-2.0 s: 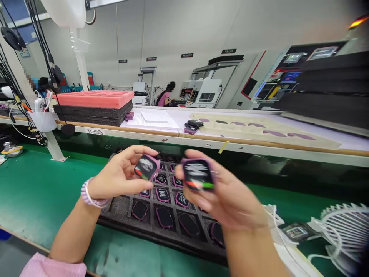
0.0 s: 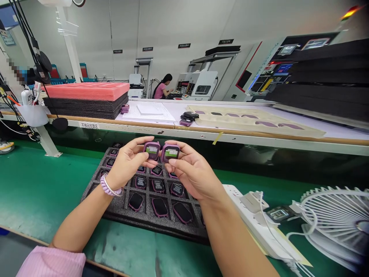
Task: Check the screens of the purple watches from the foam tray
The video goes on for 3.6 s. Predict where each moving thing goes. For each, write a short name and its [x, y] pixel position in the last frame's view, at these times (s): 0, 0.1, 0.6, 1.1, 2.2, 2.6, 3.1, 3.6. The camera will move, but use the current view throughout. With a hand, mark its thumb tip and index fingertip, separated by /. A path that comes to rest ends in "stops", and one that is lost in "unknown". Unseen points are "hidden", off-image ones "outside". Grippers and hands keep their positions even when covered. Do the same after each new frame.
purple smartwatch: [152, 151] [150, 148] [141, 143] [136, 140] stops
purple smartwatch: [171, 153] [171, 152] [177, 145] [185, 144] [181, 145] [179, 146] stops
left hand: [151, 154]/[154, 138] [149, 152]/[151, 136] [141, 147]/[140, 133] [142, 149]/[137, 128] [142, 147]/[135, 128] [143, 147]/[137, 128] [141, 145]/[136, 129] [140, 146]/[137, 130]
right hand: [167, 160]/[166, 143] [167, 159]/[167, 143] [180, 142]/[176, 137] [190, 139]/[187, 136] [179, 155]/[180, 136] [178, 157]/[179, 138] [176, 156]/[177, 139] [177, 153]/[178, 139]

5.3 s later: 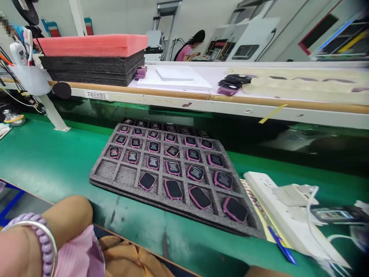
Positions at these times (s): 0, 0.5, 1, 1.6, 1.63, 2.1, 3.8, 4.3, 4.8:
purple smartwatch: hidden hidden [149, 99] [172, 125] [171, 126] [131, 140] hidden hidden hidden
purple smartwatch: hidden hidden hidden [203, 134] [201, 134] [165, 142] hidden hidden [125, 176]
purple smartwatch: [174, 189] [174, 189] [174, 189] [174, 189] [174, 189] [174, 189] [196, 97] [228, 104] [209, 113]

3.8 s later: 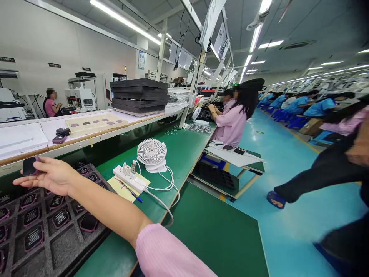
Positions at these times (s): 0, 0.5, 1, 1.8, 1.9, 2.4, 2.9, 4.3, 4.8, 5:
purple smartwatch: [31, 166] [36, 171] [17, 188] outside outside outside outside outside [8, 206] [3, 209]
right hand: [27, 166]/[29, 170] [32, 178]/[32, 172] [25, 188]/[22, 181] [8, 203]/[6, 191] [8, 204]/[5, 193] [5, 210]/[1, 195] [3, 211]/[1, 195] [11, 204]/[11, 196] [19, 189]/[19, 187] [15, 194]/[17, 190]

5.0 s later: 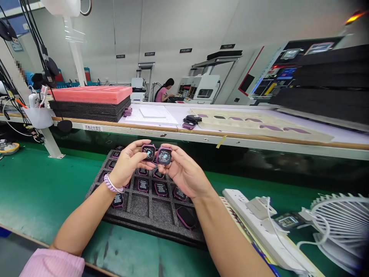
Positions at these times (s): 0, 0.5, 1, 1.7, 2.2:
left hand: [150, 154]/[150, 142] [150, 157]/[152, 146] [152, 158]/[152, 147] [151, 153]/[154, 146] [151, 158]/[155, 147]
right hand: [170, 150]/[162, 147] [163, 160]/[161, 149] [161, 162]/[161, 149] [165, 155]/[163, 149] [163, 157]/[162, 150]

